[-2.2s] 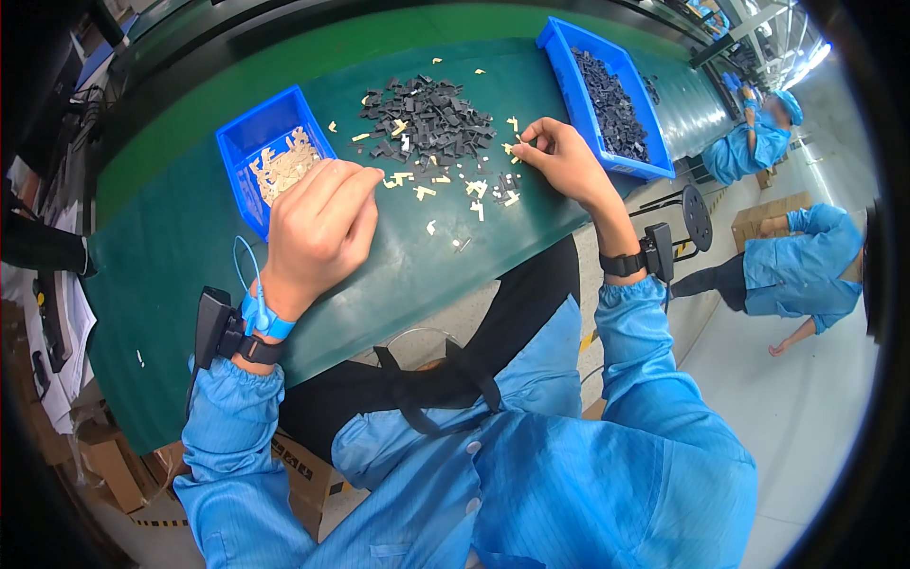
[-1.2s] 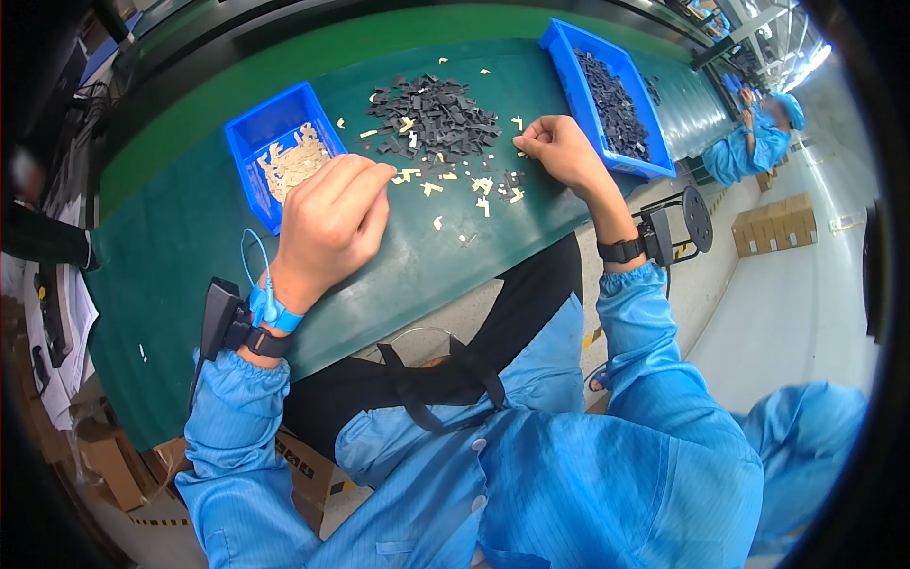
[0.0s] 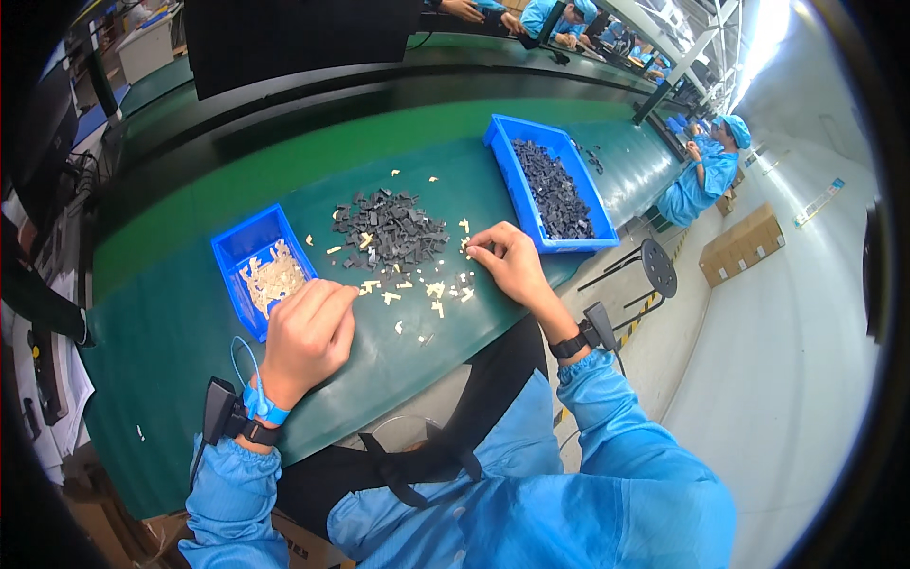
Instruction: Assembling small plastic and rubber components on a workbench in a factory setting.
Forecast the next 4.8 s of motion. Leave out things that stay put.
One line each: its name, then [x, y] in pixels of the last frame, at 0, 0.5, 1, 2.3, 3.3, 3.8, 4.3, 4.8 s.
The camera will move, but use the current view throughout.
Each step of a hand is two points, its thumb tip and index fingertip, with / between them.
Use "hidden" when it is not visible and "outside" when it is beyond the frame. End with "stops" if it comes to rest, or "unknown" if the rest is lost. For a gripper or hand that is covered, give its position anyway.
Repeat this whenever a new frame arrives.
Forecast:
small black adhesive pad: hidden hidden hidden [282, 231] [285, 246] [256, 234] [230, 223] [237, 223]
small beige backing strip: hidden hidden hidden [285, 225] [281, 244] stops
left hand: [342, 309]/[352, 295] [345, 304]/[354, 292] [345, 302]/[354, 290] [276, 249]/[271, 241] [272, 257]/[268, 246] [273, 259]/[268, 249] [226, 239]/[222, 233] [230, 233]/[228, 229]
right hand: [472, 252]/[472, 246] [466, 251]/[469, 233] [474, 233]/[474, 231] [291, 229]/[280, 221] [292, 254]/[281, 242] [292, 257]/[284, 243] [287, 255]/[288, 241] [295, 253]/[289, 241]

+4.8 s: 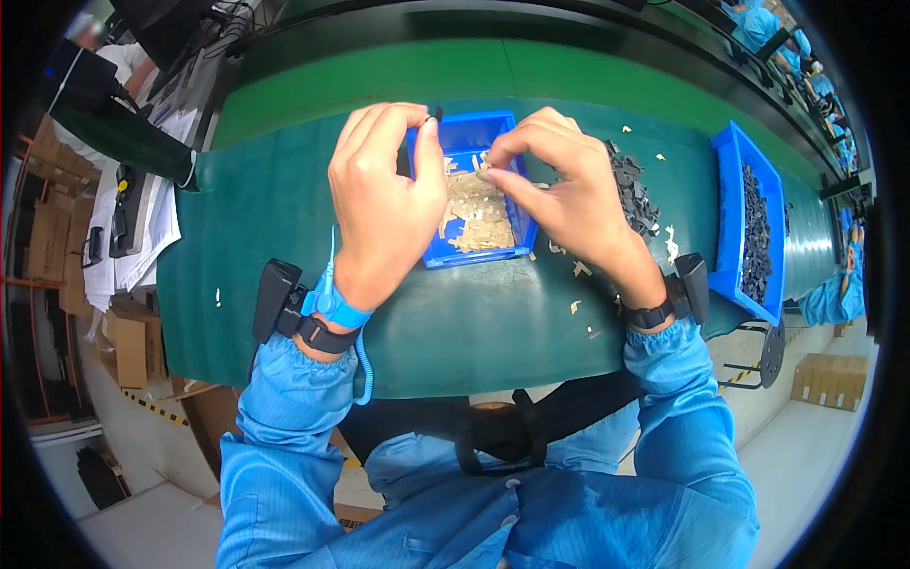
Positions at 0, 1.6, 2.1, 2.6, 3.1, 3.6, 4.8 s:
small black adhesive pad: [437, 112] [543, 194] [540, 195] [599, 69] hidden hidden hidden
small beige backing strip: [482, 166] [533, 192] [529, 191] hidden hidden hidden hidden
left hand: [424, 121]/[422, 115] [509, 205]/[503, 185] [514, 206]/[497, 189] [466, 168]/[462, 160] [435, 171]/[456, 165] [467, 197]/[496, 187] [482, 214]/[504, 201]
right hand: [500, 176]/[499, 160] [517, 189]/[521, 173] [519, 188]/[519, 173] [601, 88]/[601, 85] [569, 216]/[556, 185] [571, 207]/[560, 170] [565, 214]/[551, 167]

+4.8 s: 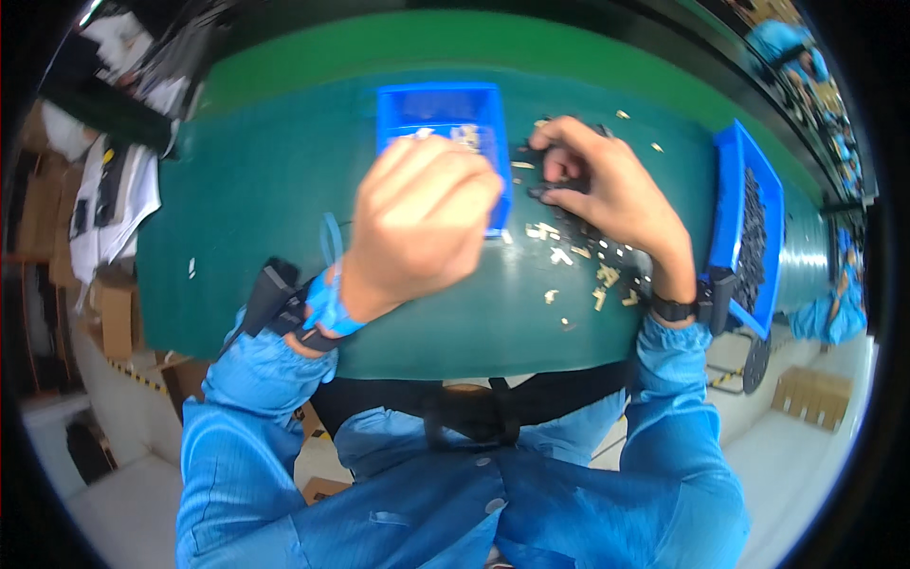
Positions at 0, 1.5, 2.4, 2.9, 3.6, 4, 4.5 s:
small black adhesive pad: hidden [520, 73] [528, 94] [522, 62] [567, 96] [523, 122] [522, 130]
dark grey plastic clip: hidden [492, 135] [469, 111] [504, 159] [485, 126] [484, 128] [492, 128]
left hand: [462, 193]/[485, 181] [470, 156]/[469, 129] [454, 134]/[449, 105] [489, 170]/[488, 141] [467, 144]/[471, 115] [467, 140]/[468, 111] [467, 140]/[468, 108]
right hand: [555, 200]/[543, 150] [503, 154]/[513, 81] [523, 127]/[527, 88] [517, 132]/[516, 73] [557, 119]/[559, 103] [521, 143]/[521, 130] [509, 151]/[520, 145]

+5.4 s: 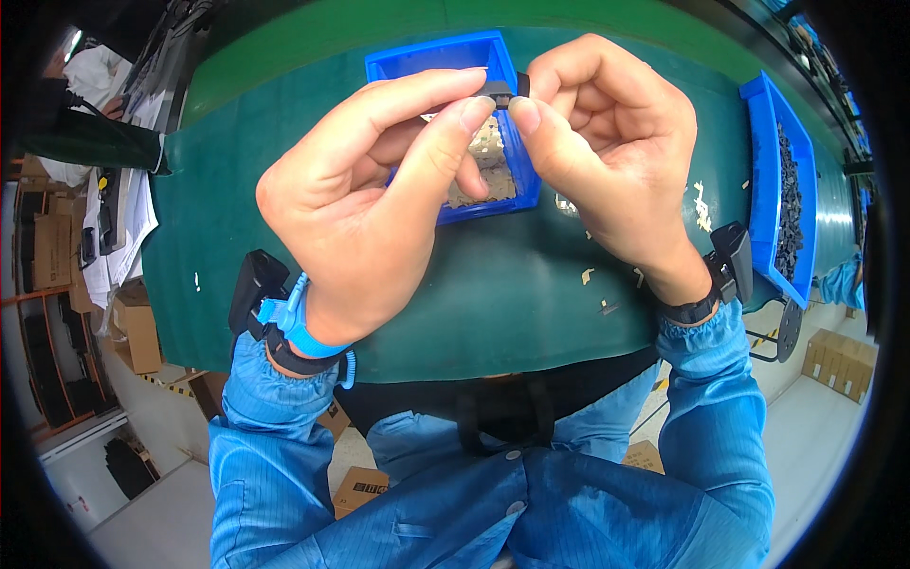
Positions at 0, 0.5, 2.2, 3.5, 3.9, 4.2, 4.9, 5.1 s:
small black adhesive pad: [523, 85] [526, 91] [524, 100] [534, 98] [527, 108] [523, 115] [503, 104] [474, 110]
dark grey plastic clip: [498, 94] [500, 99] [494, 113] [499, 116] [499, 122] [499, 125] [483, 113] [457, 105]
left hand: [470, 114]/[467, 70] [472, 119]/[473, 74] [469, 127]/[464, 75] [456, 126]/[467, 83] [456, 132]/[467, 90] [454, 138]/[471, 97] [447, 129]/[458, 87] [419, 124]/[438, 78]
right hand: [515, 115]/[524, 106] [518, 119]/[527, 109] [528, 129]/[527, 120] [531, 129]/[537, 119] [522, 142]/[532, 128] [520, 150]/[531, 135] [511, 129]/[523, 129] [519, 91]/[535, 104]

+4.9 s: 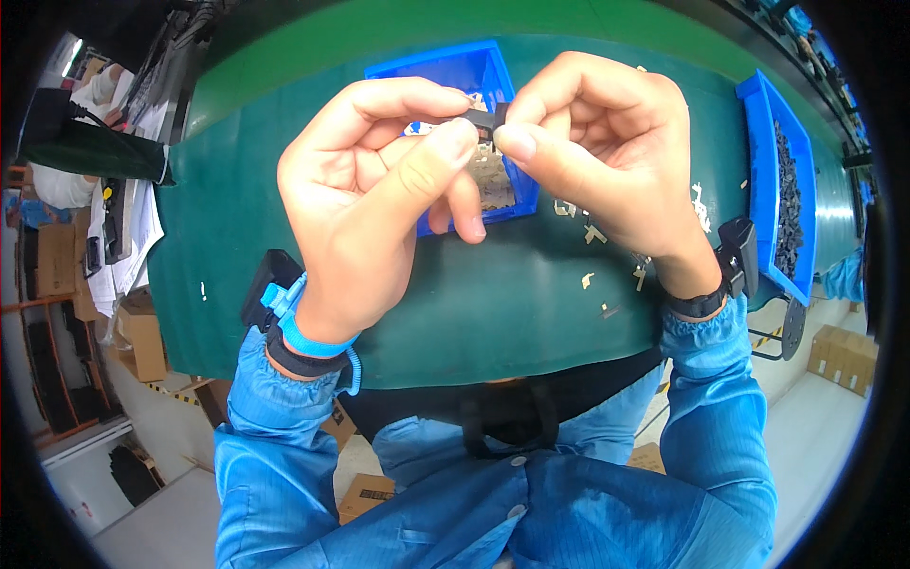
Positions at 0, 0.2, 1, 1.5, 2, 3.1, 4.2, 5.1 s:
small black adhesive pad: [499, 115] [471, 122] [475, 127] [495, 126] [527, 187] hidden hidden hidden
dark grey plastic clip: [481, 124] [455, 118] [463, 144] [493, 149] [516, 187] hidden hidden hidden
left hand: [446, 140]/[456, 99] [419, 137]/[436, 91] [420, 132]/[463, 98] [448, 134]/[475, 108] [482, 184]/[464, 114] [613, 277]/[619, 271] [597, 177]/[600, 172] [604, 180]/[605, 173]
right hand: [507, 139]/[519, 138] [514, 101]/[531, 113] [518, 127]/[509, 130] [515, 168]/[514, 109] [506, 213]/[492, 150] [803, 201]/[806, 191] [690, 222]/[699, 210] [674, 259]/[681, 235]

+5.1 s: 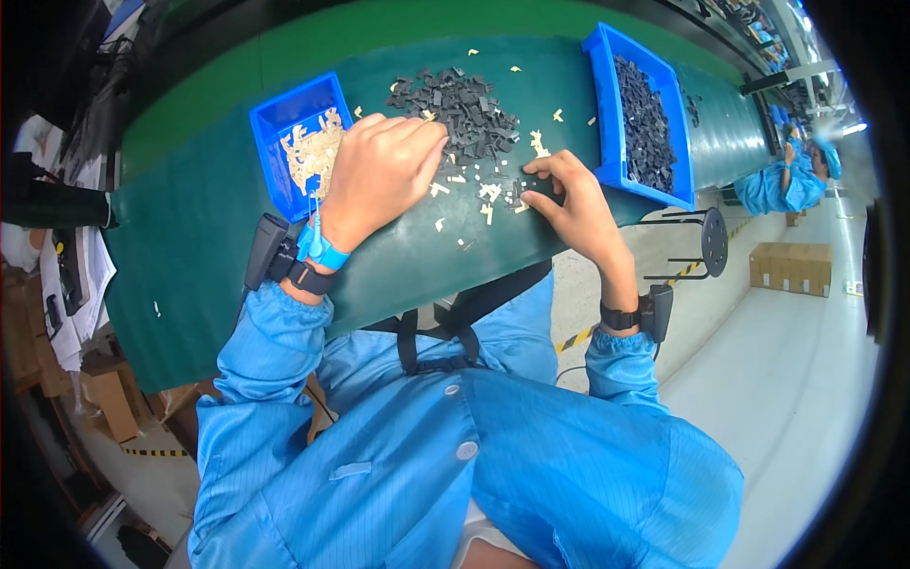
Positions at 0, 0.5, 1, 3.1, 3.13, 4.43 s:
small beige-backed adhesive pad: [522, 208] [523, 207] [478, 162] [469, 160] [469, 160] [455, 134]
left hand: [439, 146]/[437, 141] [441, 145]/[438, 140] [452, 153]/[472, 136] [459, 155]/[461, 147] [459, 155]/[460, 147] [434, 140]/[440, 128]
right hand: [528, 197]/[531, 176] [531, 198]/[534, 186] [477, 168]/[468, 171] [468, 169]/[476, 151] [468, 168]/[476, 150] [473, 155]/[480, 126]

